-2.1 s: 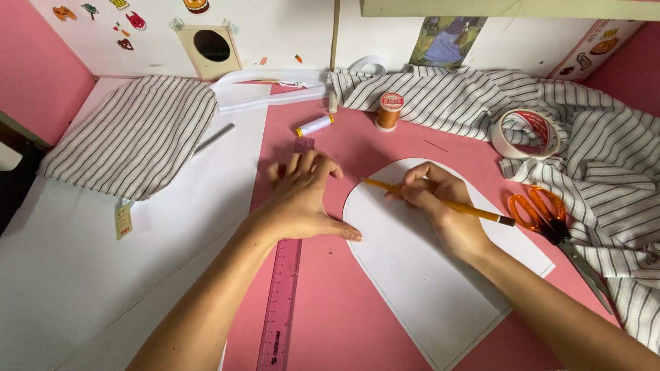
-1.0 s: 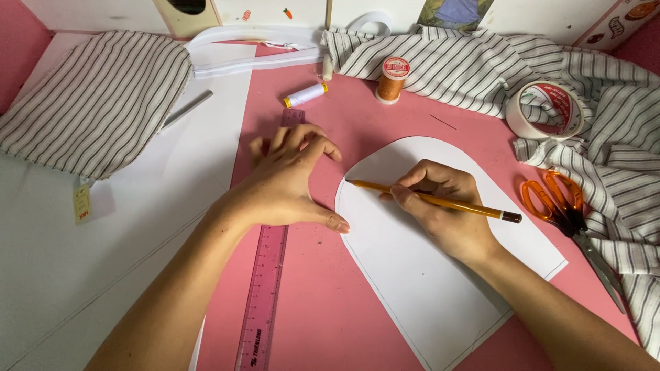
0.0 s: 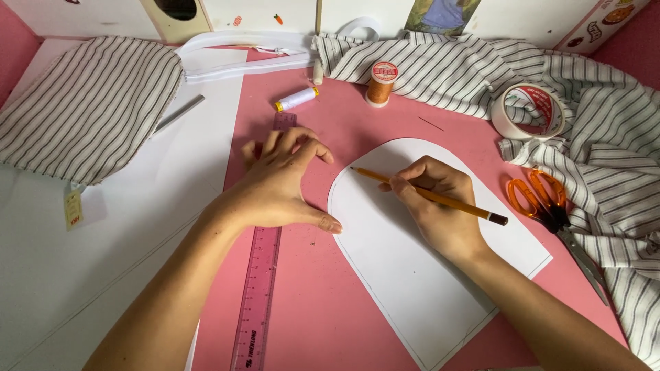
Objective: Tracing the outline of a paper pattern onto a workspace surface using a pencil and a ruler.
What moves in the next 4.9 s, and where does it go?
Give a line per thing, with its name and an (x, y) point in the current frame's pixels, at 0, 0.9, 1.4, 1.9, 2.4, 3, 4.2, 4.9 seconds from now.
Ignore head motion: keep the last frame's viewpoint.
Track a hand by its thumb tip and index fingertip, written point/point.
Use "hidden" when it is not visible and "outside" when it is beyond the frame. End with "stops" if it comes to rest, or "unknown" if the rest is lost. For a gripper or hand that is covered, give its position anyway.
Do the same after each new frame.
orange pencil: (429, 194) (439, 190) (447, 187) (454, 182) (435, 197) (428, 214) (428, 223) (428, 227)
white paper pattern: (429, 254) (430, 255) (428, 255) (428, 255) (446, 258) (428, 260) stops
pink transparent ruler: (266, 239) (266, 239) (266, 239) (266, 239) (281, 240) (278, 234) stops
left hand: (339, 236)/(328, 165) (340, 236)/(330, 166) (338, 235)/(329, 165) (336, 232)/(332, 163) (342, 233)/(345, 195) (331, 211)/(342, 195) stops
right hand: (391, 181)/(388, 182) (405, 174)/(402, 177) (415, 169)/(409, 171) (423, 164)/(416, 168) (419, 204)/(413, 202) (387, 204)/(405, 220) (386, 210)/(403, 228) (385, 215)/(401, 235)

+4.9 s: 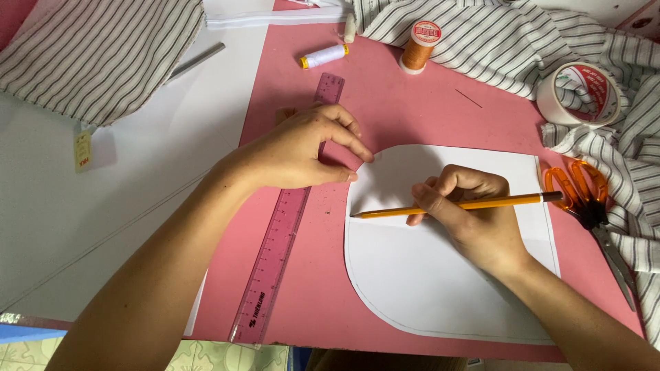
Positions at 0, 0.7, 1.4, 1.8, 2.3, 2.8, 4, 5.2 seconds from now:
orange pencil: (457, 206) (454, 211) (454, 215) (455, 215) (454, 219) (455, 220) (454, 228) (467, 182)
white paper pattern: (450, 242) (450, 242) (451, 242) (452, 242) (453, 240) (454, 241) (456, 242) (462, 204)
left hand: (349, 181)/(365, 164) (349, 181)/(368, 164) (349, 181)/(367, 164) (350, 180)/(367, 162) (350, 181)/(366, 162) (352, 182)/(368, 162) (352, 182)/(368, 164) (350, 188)/(354, 179)
right hand: (410, 189)/(426, 212) (408, 197)/(423, 221) (407, 201)/(428, 226) (406, 201)/(429, 228) (404, 205)/(427, 230) (408, 210)/(429, 233) (407, 224)/(430, 245) (423, 167)/(440, 177)

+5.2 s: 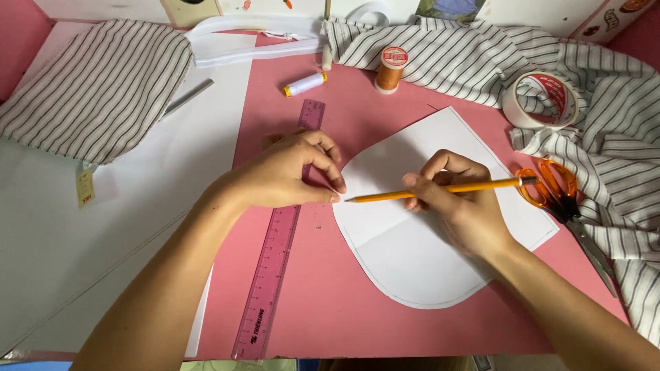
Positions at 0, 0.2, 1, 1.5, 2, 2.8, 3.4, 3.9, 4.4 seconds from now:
orange pencil: (441, 191) (435, 190) (428, 184) (429, 184) (428, 182) (427, 183) (427, 187) stops
left hand: (335, 204)/(339, 196) (333, 203)/(340, 192) (328, 198)/(344, 165) (328, 198)/(344, 167) (327, 198)/(343, 166) (328, 197)/(344, 168) (324, 191)/(342, 166) stops
right hand: (401, 180)/(417, 188) (395, 174)/(415, 193) (389, 164)/(403, 184) (390, 163)/(404, 183) (390, 161)/(405, 181) (391, 164)/(405, 185) (387, 170)/(404, 195) stops

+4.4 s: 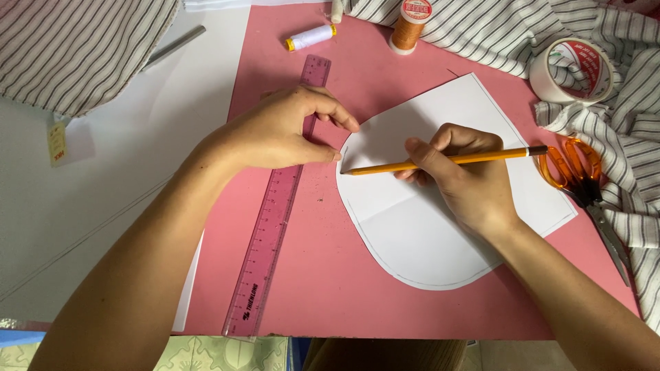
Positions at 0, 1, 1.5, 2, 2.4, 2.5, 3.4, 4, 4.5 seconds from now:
orange pencil: (445, 162) (449, 166) (450, 167) (450, 167) (461, 152) (473, 148) (528, 106) (466, 196) (462, 197)
white paper pattern: (450, 185) (449, 186) (449, 186) (449, 186) (451, 185) (453, 185) (461, 206) (453, 205) (454, 203)
left hand: (332, 160)/(352, 132) (333, 161)/(352, 133) (332, 161)/(350, 134) (331, 160)/(352, 135) (335, 161)/(353, 124) (337, 164)/(353, 116) (356, 240)/(393, 139) (349, 242)/(390, 138) (349, 242)/(389, 140)
right hand: (403, 142)/(420, 171) (405, 154)/(427, 180) (404, 156)/(427, 181) (403, 159)/(429, 181) (430, 125)/(444, 158) (451, 106)/(454, 152) (544, 64)/(519, 100) (433, 183)/(456, 204) (430, 184)/(453, 202)

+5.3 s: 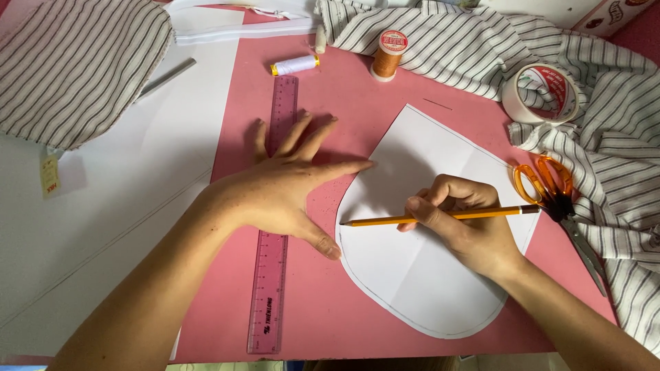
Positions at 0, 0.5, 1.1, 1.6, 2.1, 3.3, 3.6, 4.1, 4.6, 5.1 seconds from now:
orange pencil: (440, 216) (441, 213) (441, 209) (446, 203) (448, 202) (494, 143) (470, 172) (443, 205) (448, 197) (446, 203)
white paper pattern: (432, 224) (432, 224) (432, 224) (432, 223) (431, 223) (429, 235) stops
left hand: (335, 265)/(371, 165) (335, 265)/(371, 165) (337, 267)/(369, 166) (335, 265)/(371, 167) (335, 266)/(370, 166) (339, 251)/(366, 159) stops
right hand: (412, 205)/(432, 220) (413, 201)/(436, 217) (413, 193)/(430, 213) (420, 186)/(437, 205) (423, 183)/(440, 203) (479, 115)/(483, 139) (443, 165)/(455, 168) (417, 203)/(433, 205) (420, 191)/(438, 200) (420, 199)/(437, 203)

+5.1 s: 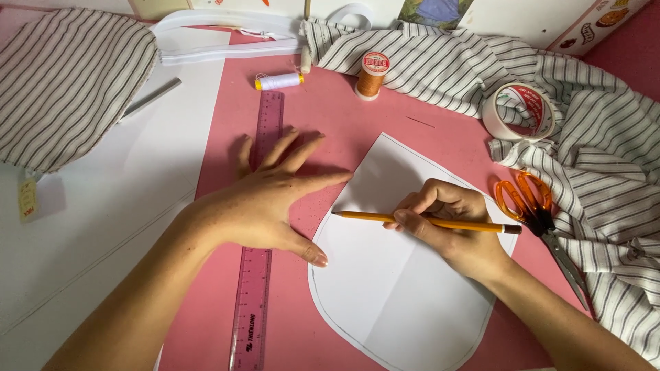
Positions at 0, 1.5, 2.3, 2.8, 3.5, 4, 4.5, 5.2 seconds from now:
orange pencil: (427, 222) (450, 189) (459, 171) (461, 166) (463, 164) (462, 164) (461, 167) (458, 174)
right hand: (402, 217)/(418, 222) (426, 175)/(439, 188) (439, 154)/(447, 167) (441, 150)/(452, 163) (442, 147)/(454, 160) (444, 148)/(454, 162) (442, 150)/(453, 164) (436, 158)/(449, 173)

